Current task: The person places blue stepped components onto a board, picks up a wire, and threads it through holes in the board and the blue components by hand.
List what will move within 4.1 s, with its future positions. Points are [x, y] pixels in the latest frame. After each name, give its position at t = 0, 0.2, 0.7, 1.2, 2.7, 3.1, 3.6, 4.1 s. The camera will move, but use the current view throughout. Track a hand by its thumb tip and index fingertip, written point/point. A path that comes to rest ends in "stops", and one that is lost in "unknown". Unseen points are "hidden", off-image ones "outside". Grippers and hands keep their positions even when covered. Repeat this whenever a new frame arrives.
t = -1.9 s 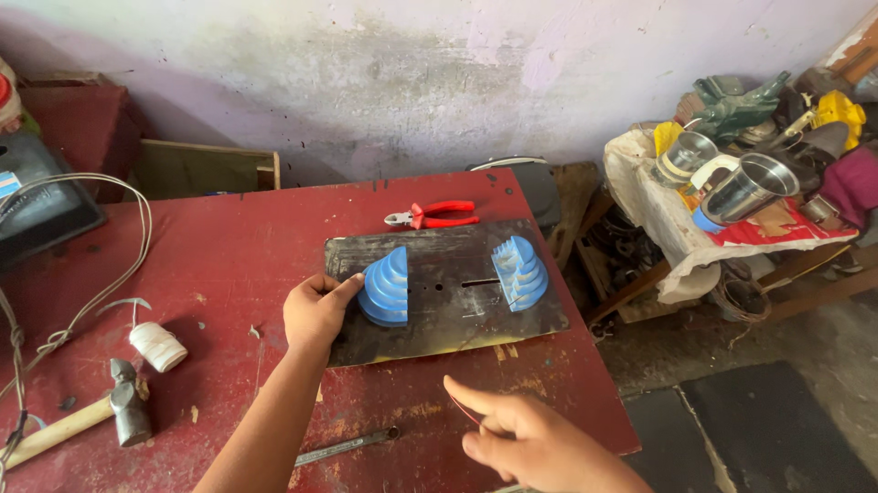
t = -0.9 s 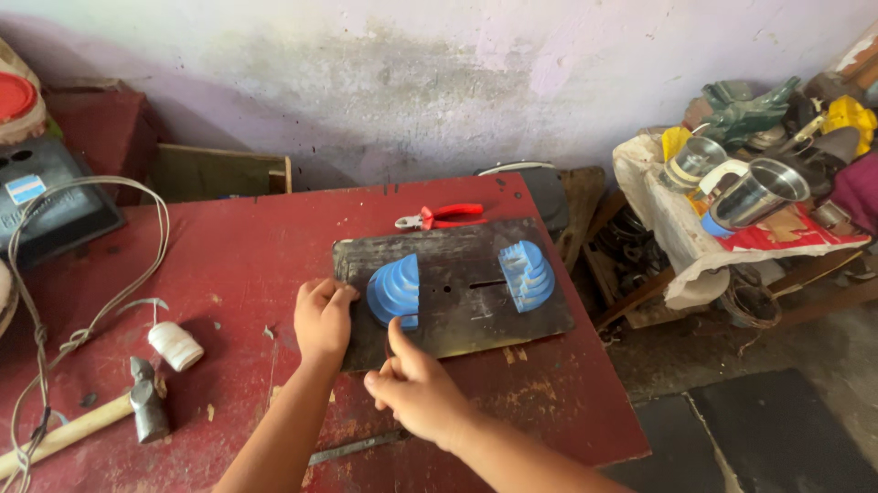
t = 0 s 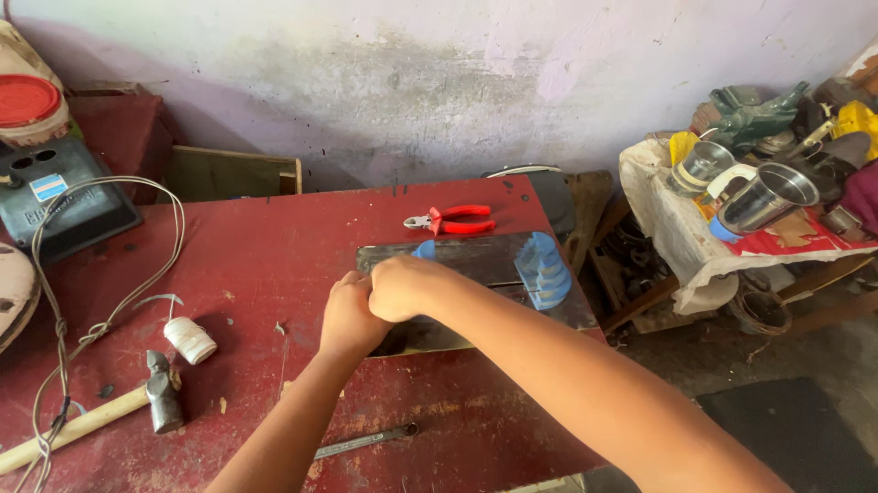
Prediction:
thin red wire: hidden hidden [464, 293] [471, 270] [466, 274] [478, 285] [482, 294] [486, 298]
left hand: [395, 301]/[385, 287] [395, 290]/[386, 289] [399, 276]/[392, 274] [396, 276]/[391, 271] [386, 275]/[388, 272] [395, 279]/[397, 271] [393, 268]/[390, 262] [393, 272]/[394, 268]
right hand: [387, 298]/[391, 299] [388, 291]/[388, 286] [544, 316]/[545, 334] [566, 222]/[559, 236] [519, 208]/[527, 207] [534, 235]/[531, 235] [550, 247]/[546, 246] [560, 249]/[558, 249]

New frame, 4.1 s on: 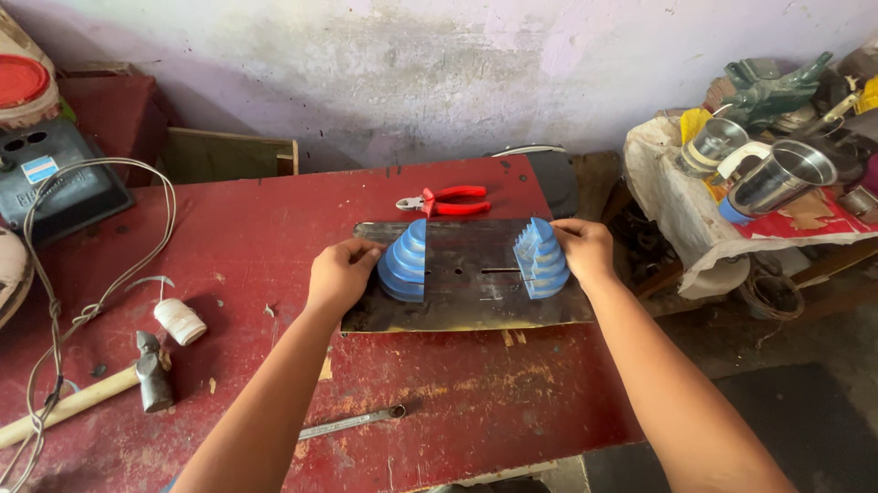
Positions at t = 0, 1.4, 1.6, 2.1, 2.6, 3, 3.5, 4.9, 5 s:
black board with blue stepped formers: [469, 274] [474, 269] [473, 264] [476, 264] [466, 253] [449, 263] [442, 261] [451, 271] [450, 269]
thin red wire: [473, 278] [494, 282] [486, 290] [478, 291] [468, 301] [482, 286] [437, 237] [359, 189] [356, 196]
left hand: [377, 251]/[379, 248] [440, 336]/[383, 245] [446, 333]/[384, 245] [443, 340]/[385, 247] [472, 315]/[495, 297] [453, 280]/[452, 278] [415, 278]/[406, 279] [406, 283]/[372, 278] [398, 266]/[379, 260]
right hand: [551, 229]/[549, 228] [567, 276]/[573, 262] [510, 314]/[512, 298] [454, 322]/[461, 298] [473, 302]/[481, 306] [630, 324]/[631, 343] [571, 193]/[565, 194] [368, 139]/[367, 140] [364, 149]/[366, 152]

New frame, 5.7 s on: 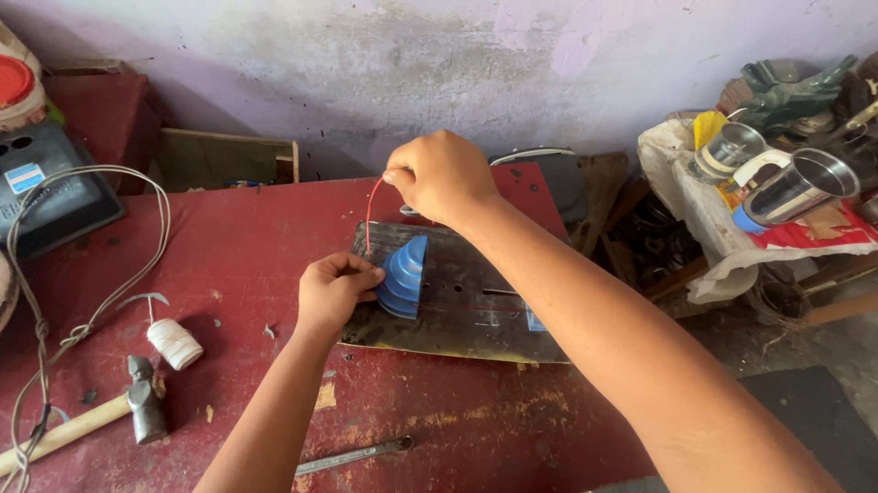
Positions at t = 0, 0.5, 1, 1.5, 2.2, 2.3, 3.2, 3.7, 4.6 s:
thin red wire: [369, 219] [408, 231] [438, 301] [456, 296] [469, 306] [470, 305] [456, 270] [464, 275] [475, 300]
left hand: [378, 271]/[373, 274] [371, 269]/[377, 251] [371, 258]/[366, 257] [372, 256]/[364, 259] [373, 257]/[367, 254] [372, 256]/[368, 255] [356, 244]/[365, 240] [366, 257]/[364, 254] [360, 263]/[335, 244]
right hand: [385, 173]/[391, 176] [447, 183]/[448, 185] [391, 188]/[395, 190] [439, 217]/[439, 217] [498, 222]/[497, 221] [486, 215]/[485, 214] [472, 183]/[463, 182] [472, 192]/[469, 190] [543, 235]/[541, 234]

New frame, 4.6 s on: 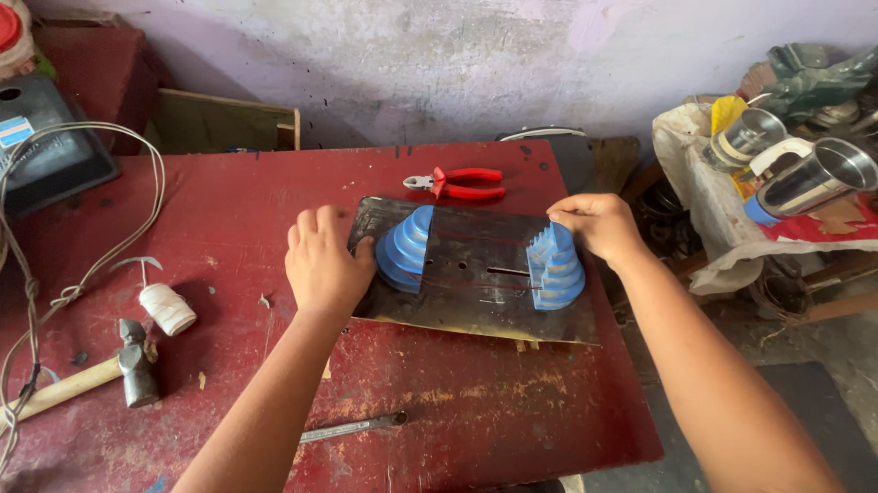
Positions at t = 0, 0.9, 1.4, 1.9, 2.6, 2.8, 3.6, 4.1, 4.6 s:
black board with blue stepped formers: [475, 270] [482, 275] [481, 274] [479, 269] [517, 199] [520, 209] [513, 221] [520, 225] [531, 260]
thin red wire: [480, 283] [487, 288] [501, 289] [486, 281] [531, 159] [531, 170] [510, 18] [533, 22] [600, 30]
left hand: [365, 240]/[340, 219] [392, 262]/[385, 245] [455, 297]/[453, 295] [372, 243]/[338, 227] [532, 191]/[494, 146] [536, 188]/[484, 164] [550, 194]/[523, 166] [582, 204]/[536, 175] [649, 172]/[576, 183]
right hand: [554, 220]/[552, 218] [564, 216]/[566, 211] [563, 216]/[564, 211] [565, 217]/[568, 212] [531, 212]/[531, 207] [518, 234]/[517, 219] [509, 285]/[504, 279] [529, 291]/[530, 293] [551, 272]/[554, 273]

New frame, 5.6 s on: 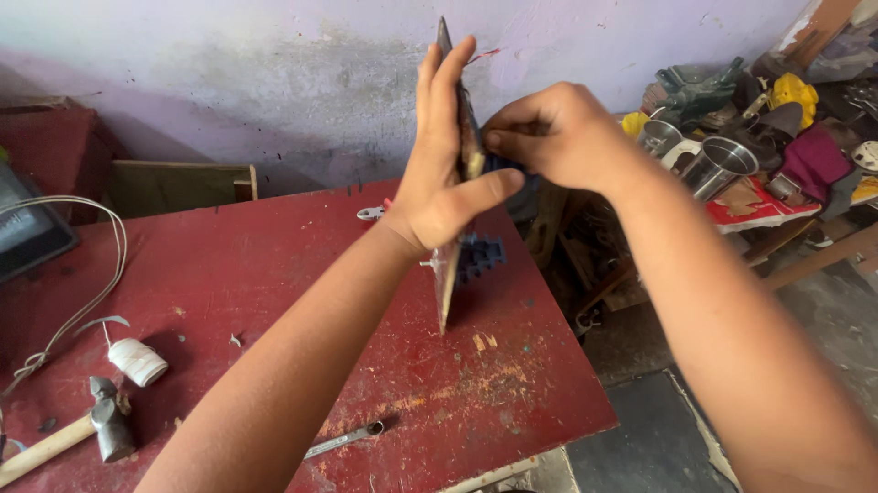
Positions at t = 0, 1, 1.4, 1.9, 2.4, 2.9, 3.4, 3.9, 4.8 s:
black board with blue stepped formers: [464, 185] [421, 172] [402, 171] [404, 176] [404, 180] stops
thin red wire: [483, 56] [437, 158] [423, 157] [422, 154] [420, 154] [426, 156] [429, 161] stops
left hand: [511, 189]/[481, 52] [427, 52]/[412, 18] [424, 44]/[430, 15] [397, 23]/outside [404, 22]/[402, 26] [411, 37]/[408, 40] [407, 50]/[402, 55] [402, 50]/[400, 51] [399, 44]/[396, 47]
right hand: [493, 149]/[484, 144] [452, 111]/[448, 108] [438, 111]/[433, 102] [423, 104]/[422, 99] [421, 102]/[421, 95] [422, 91]/[423, 86] [433, 108]/[423, 110] [463, 159]/[457, 167] [453, 216]/[442, 214]

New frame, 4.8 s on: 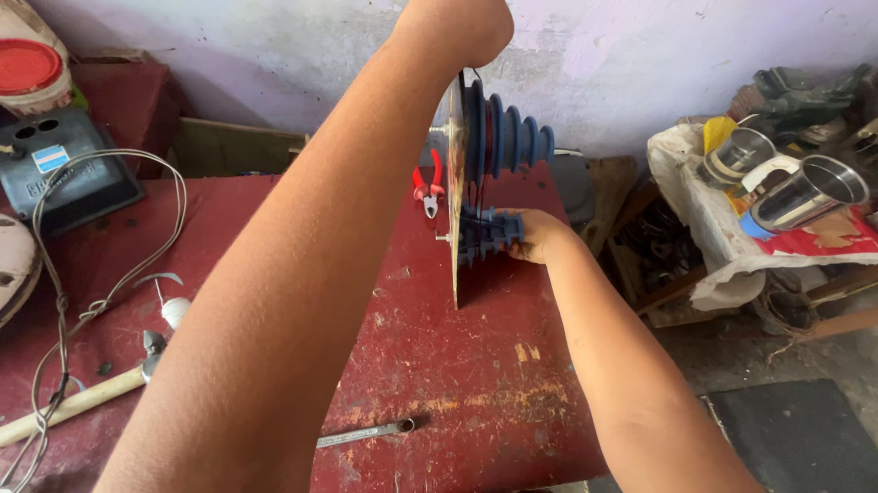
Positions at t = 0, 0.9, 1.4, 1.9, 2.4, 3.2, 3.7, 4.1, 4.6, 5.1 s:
right hand: [504, 219]/[492, 214] [499, 244]/[494, 234] [493, 273]/[484, 264] [495, 307]/[488, 299] [543, 208]/[536, 214] [519, 146]/[511, 150] [515, 212]/[494, 209] [511, 221]/[496, 215] [498, 256]/[490, 245] [489, 316]/[478, 304]

